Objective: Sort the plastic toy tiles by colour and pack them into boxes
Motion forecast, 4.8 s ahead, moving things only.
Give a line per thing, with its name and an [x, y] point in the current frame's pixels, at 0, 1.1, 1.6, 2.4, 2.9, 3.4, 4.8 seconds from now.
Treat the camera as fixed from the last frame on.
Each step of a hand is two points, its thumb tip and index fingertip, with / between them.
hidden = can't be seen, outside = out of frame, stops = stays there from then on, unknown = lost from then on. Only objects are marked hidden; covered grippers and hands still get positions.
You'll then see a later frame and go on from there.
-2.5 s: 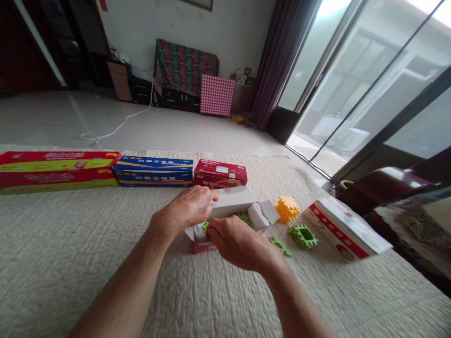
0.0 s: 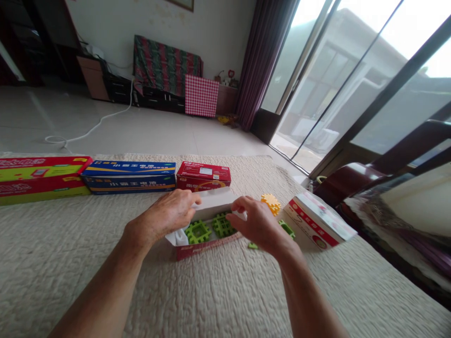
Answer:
green tile with round hole: [287, 228] [279, 214] [197, 227] [197, 231] stops
green lattice tile: hidden [279, 231] [279, 231] [279, 231] [281, 229] [280, 215] hidden
right hand: [234, 215]/[235, 213] [277, 224]/[280, 218] [204, 233]/[207, 228] [209, 222]/[212, 228] [281, 229]/[284, 223] [273, 221]/[278, 217] [214, 223]/[220, 238]

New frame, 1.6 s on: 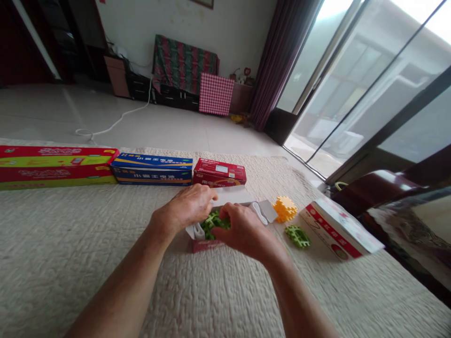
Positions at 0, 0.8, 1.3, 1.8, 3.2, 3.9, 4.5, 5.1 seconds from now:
green lattice tile: [297, 235] [297, 235] [297, 233] [298, 218] hidden [238, 223] [238, 223] hidden
green window tile: hidden hidden hidden [299, 237] [299, 237] [294, 233] [254, 212] [241, 217]
right hand: [220, 229]/[223, 224] [226, 219]/[228, 225] [297, 233]/[300, 228] [289, 224]/[295, 221] [231, 220]/[237, 235] [297, 244]/[297, 235] [254, 225]/[258, 214] [241, 225]/[245, 218]

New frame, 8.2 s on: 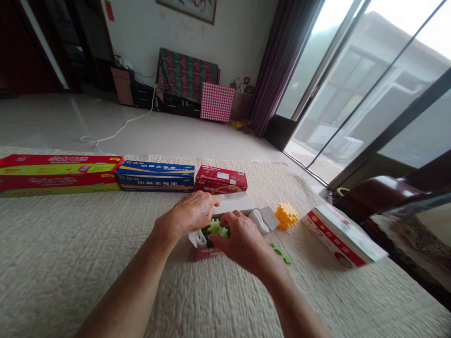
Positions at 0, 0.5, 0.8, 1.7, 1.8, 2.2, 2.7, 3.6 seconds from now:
green triangular tile: [281, 253] [281, 253] [281, 253] [282, 251] [293, 241] [245, 229] [239, 228] [239, 228]
left hand: [213, 208]/[219, 209] [213, 209]/[219, 209] [212, 208]/[218, 208] [214, 208]/[220, 211] [213, 208]/[220, 210] [211, 207]/[219, 208] [211, 206]/[219, 208] [196, 216]/[192, 201]
right hand: [216, 235]/[221, 231] [220, 239]/[222, 239] [217, 232]/[219, 233] [285, 257]/[275, 249] [290, 248]/[282, 237] [251, 234]/[237, 225] [257, 229]/[245, 220] [265, 223]/[261, 215]

